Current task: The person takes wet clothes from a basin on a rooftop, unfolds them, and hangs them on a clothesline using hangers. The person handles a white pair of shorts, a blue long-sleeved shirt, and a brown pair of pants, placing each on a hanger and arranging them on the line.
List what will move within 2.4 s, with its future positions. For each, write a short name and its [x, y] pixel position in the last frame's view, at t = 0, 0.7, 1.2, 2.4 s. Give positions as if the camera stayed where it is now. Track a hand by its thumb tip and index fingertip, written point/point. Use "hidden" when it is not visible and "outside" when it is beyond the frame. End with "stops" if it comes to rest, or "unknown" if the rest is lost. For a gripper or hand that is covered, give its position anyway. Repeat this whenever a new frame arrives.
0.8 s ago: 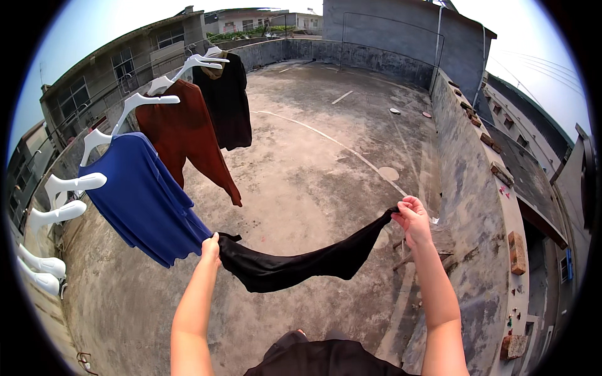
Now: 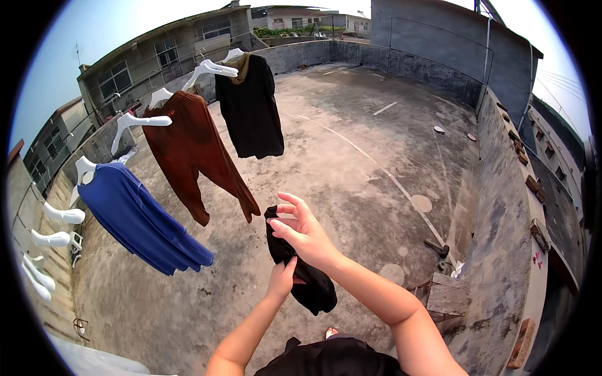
small black garment: [303, 274] [310, 242] [315, 223] [293, 215]
left hand: [293, 255]/[303, 261] [268, 219]/[283, 221] [295, 228]/[283, 232] [260, 248]/[246, 246]
right hand: [276, 221]/[278, 201] [345, 252]/[345, 253] [319, 194]/[317, 192] [298, 185]/[301, 182]

